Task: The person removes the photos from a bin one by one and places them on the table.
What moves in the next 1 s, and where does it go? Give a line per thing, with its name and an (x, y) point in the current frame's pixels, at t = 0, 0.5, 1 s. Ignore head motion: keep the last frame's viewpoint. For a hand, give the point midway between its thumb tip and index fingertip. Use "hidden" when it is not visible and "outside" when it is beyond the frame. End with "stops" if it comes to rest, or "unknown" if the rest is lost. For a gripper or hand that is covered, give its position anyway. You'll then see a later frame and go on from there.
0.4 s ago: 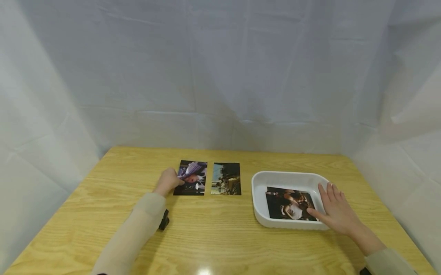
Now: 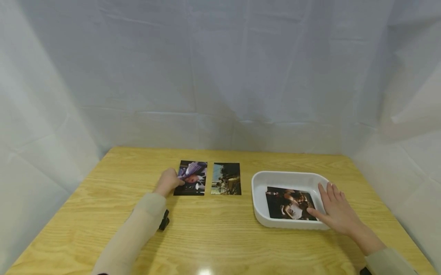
left hand: (177, 181) (176, 181) (200, 168)

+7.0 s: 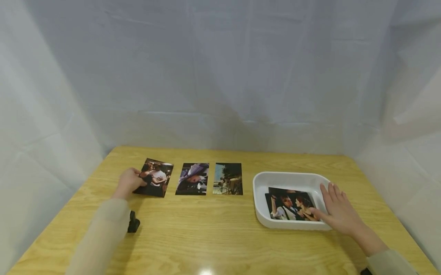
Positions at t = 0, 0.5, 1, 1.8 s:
left hand: (141, 179) (143, 181) (144, 183) (210, 163)

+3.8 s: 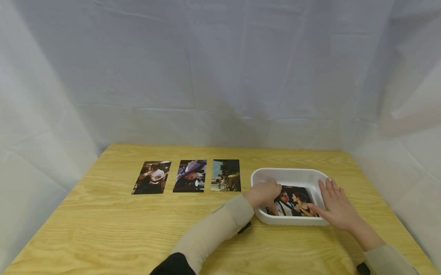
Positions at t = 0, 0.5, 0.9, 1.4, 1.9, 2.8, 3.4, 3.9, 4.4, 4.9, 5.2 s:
photo of a woman and a man in suspenders: (291, 201) (290, 199) (286, 190) (282, 166) (255, 172) (229, 220) (226, 225) stops
left hand: (272, 202) (275, 185) (274, 176) (260, 163) (235, 173) (208, 220) (204, 225) (205, 224) (204, 223) (204, 222) (215, 210)

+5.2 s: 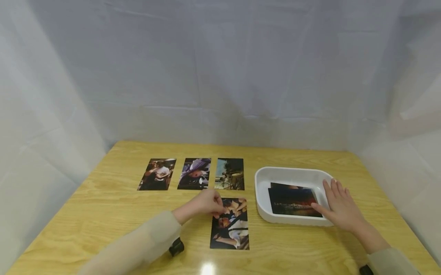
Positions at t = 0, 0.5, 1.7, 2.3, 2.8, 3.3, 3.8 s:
photo of a ship at dusk: (295, 202) (295, 202) (295, 202) (295, 202) (295, 202) (296, 201) (293, 187)
left hand: (218, 208) (246, 193) (284, 194) (279, 200) (282, 197) (282, 186) (276, 174)

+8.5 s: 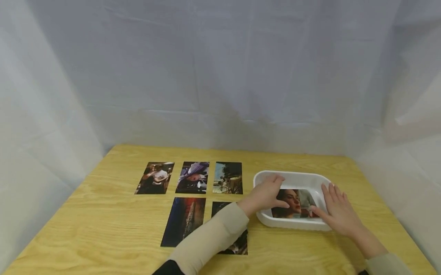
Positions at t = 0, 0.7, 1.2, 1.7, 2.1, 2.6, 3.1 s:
close-up photo of a woman's face: (292, 204) (291, 204) (292, 204) (296, 204) (295, 201) (282, 178) (226, 172)
left hand: (279, 190) (272, 203) (269, 205) (273, 193) (274, 185) (259, 170) (203, 171)

